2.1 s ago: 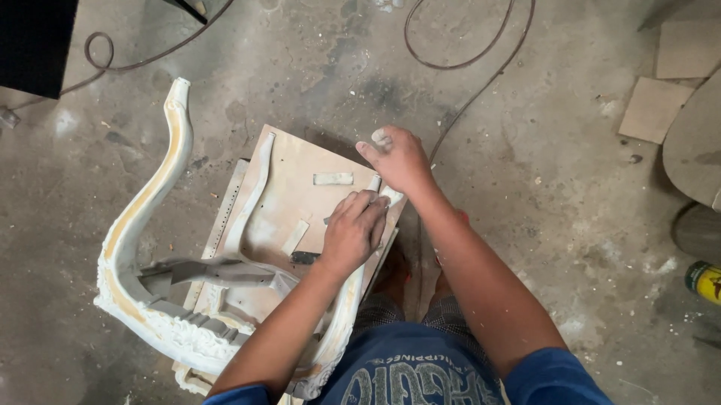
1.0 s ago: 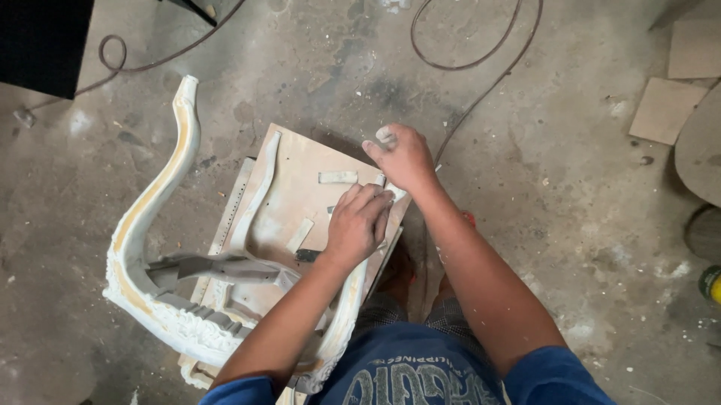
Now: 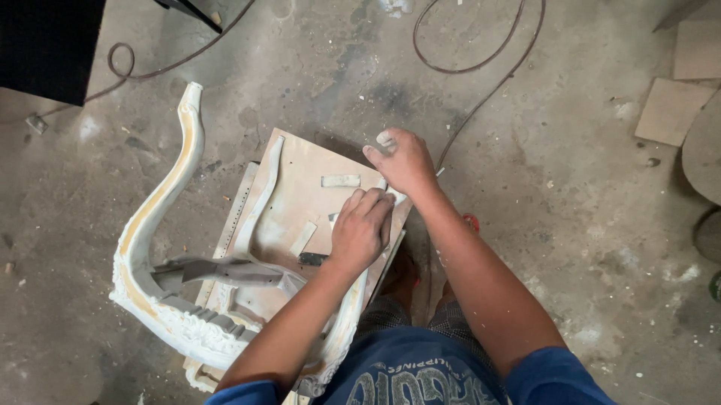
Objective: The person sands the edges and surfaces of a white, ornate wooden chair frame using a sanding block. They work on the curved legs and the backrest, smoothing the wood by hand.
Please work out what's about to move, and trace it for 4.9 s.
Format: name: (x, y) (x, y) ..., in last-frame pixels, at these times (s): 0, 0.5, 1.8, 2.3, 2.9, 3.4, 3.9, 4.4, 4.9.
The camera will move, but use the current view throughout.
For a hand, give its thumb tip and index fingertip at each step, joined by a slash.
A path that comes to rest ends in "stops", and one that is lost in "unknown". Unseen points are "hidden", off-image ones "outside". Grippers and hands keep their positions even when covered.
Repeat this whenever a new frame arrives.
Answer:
small folded sandpaper piece: hidden hidden (375, 206) (366, 217) (379, 200) (382, 197) (382, 194) hidden hidden
left hand: (392, 206)/(394, 202) (389, 210)/(392, 206) (384, 215)/(390, 203) (375, 225)/(380, 215) (384, 211)/(389, 204) (385, 210)/(390, 203) (388, 210)/(390, 199) (387, 212)/(391, 202) (379, 224)/(382, 215)
right hand: (368, 152)/(381, 140) (367, 153)/(381, 142) (369, 151)/(382, 138) (368, 151)/(383, 139) (369, 148)/(383, 138) (368, 148)/(384, 137) (366, 148)/(383, 138) (367, 146)/(384, 137) (396, 140)/(398, 140)

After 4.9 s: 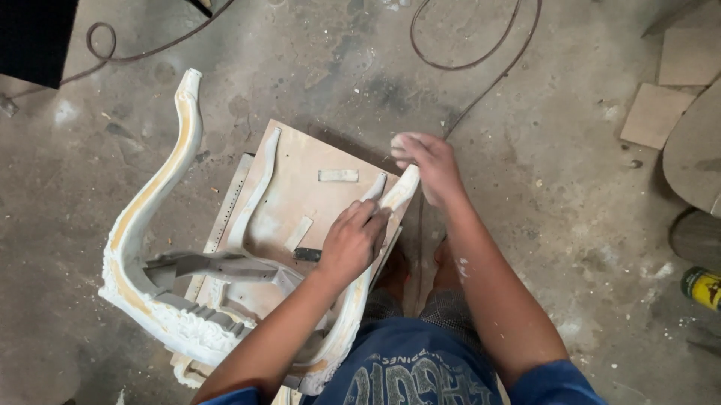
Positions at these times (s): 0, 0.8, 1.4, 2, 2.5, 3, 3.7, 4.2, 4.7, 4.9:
small folded sandpaper piece: hidden (376, 212) (379, 202) (382, 198) (384, 195) (384, 194) (353, 226) (400, 282) (451, 214) (432, 206)
left hand: (384, 225)/(387, 216) (388, 229)/(386, 210) (389, 226)/(389, 205) (389, 221)/(391, 209) (385, 215)/(392, 204) (386, 212)/(393, 202) (362, 234)/(366, 227) (404, 289)/(401, 286) (399, 238)/(397, 203) (388, 239)/(383, 209)
right hand: (402, 139)/(402, 139) (474, 296)/(491, 296) (468, 292)/(482, 299) (471, 292)/(477, 294) (469, 294)/(475, 297) (467, 289)/(477, 290) (434, 255)/(444, 249) (397, 298)/(410, 295) (443, 225)/(436, 209) (426, 217)/(414, 207)

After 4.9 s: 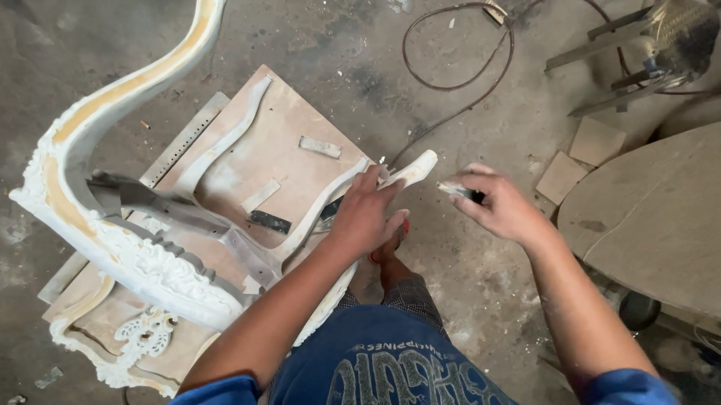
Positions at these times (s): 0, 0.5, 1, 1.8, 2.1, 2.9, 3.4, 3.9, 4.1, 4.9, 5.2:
small folded sandpaper piece: (458, 190) (424, 183) (425, 185) (413, 177) (414, 175) (412, 174) (410, 179) (438, 186) (432, 182) (420, 172) (420, 171)
left hand: (402, 212)/(401, 183) (309, 295)/(291, 260) (282, 285)/(270, 269) stops
right hand: (450, 198)/(440, 187) (426, 189)/(411, 176) (424, 192)/(405, 177) (419, 185)/(407, 175) (416, 183)/(411, 178) (413, 185)/(404, 172) (404, 186)/(402, 182) (435, 194)/(428, 171) (432, 190)/(428, 169) (416, 182)/(415, 172) (415, 184)/(409, 175)

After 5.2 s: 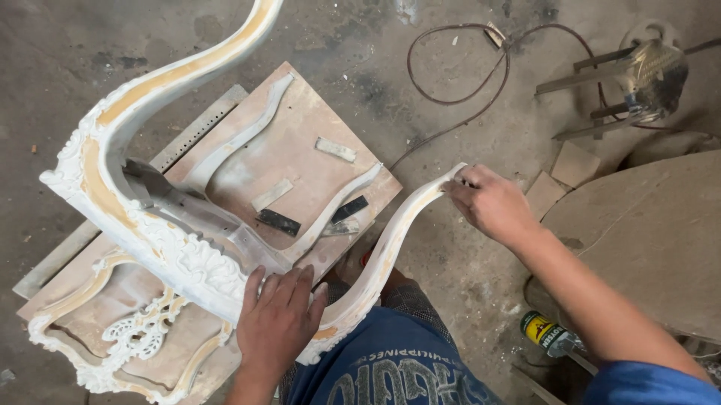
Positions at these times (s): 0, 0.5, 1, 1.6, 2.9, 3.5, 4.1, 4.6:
small folded sandpaper piece: (455, 183) (457, 183) (458, 183) (458, 183) (451, 185) (475, 183) (472, 237) (460, 234)
left hand: (324, 284)/(309, 269) (325, 284)/(309, 269) (325, 285)/(310, 270) (325, 284)/(310, 270) (325, 282)/(311, 268) (325, 286)/(313, 266) (430, 229)/(442, 192) (433, 240)/(417, 228)
right hand: (450, 196)/(444, 186) (453, 193)/(449, 185) (452, 190)/(453, 183) (453, 196)/(448, 188) (452, 197)/(443, 192) (474, 195)/(469, 189) (466, 243)/(463, 233) (463, 240)/(456, 229)

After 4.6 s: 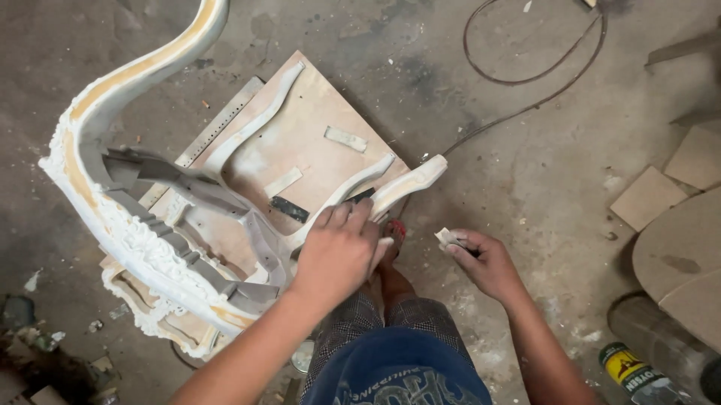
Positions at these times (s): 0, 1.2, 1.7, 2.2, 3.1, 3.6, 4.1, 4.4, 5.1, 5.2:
small folded sandpaper piece: (448, 239) (381, 190) (391, 186) (382, 191) (371, 199) (378, 196) (386, 191) (384, 192) (376, 199) hidden
left hand: (383, 243)/(370, 228) (385, 212)/(390, 205) (401, 202)/(406, 194) (391, 205)/(394, 203) (379, 216)/(378, 214) (384, 214)/(389, 207) (392, 207)/(397, 203) (389, 208)/(391, 205) (384, 214)/(383, 209) (397, 202)/(397, 198)
right hand: (449, 246)/(447, 232) (403, 109)/(416, 107) (398, 121)/(418, 113) (396, 125)/(415, 111) (399, 124)/(417, 111) stops

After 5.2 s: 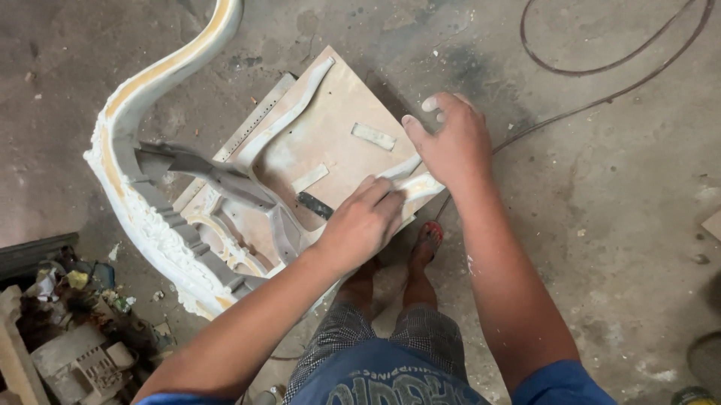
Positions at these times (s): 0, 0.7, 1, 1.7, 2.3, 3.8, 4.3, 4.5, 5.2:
small folded sandpaper piece: hidden hidden hidden (369, 208) hidden hidden (372, 205) (360, 216) (354, 225)
left hand: (402, 206)/(402, 201) (406, 202)/(407, 198) (396, 208)/(397, 204) (374, 227)/(373, 227) (393, 213)/(397, 204) (391, 206)/(406, 197) (370, 222)/(377, 218) (361, 241)/(373, 220) (368, 234)/(373, 218)

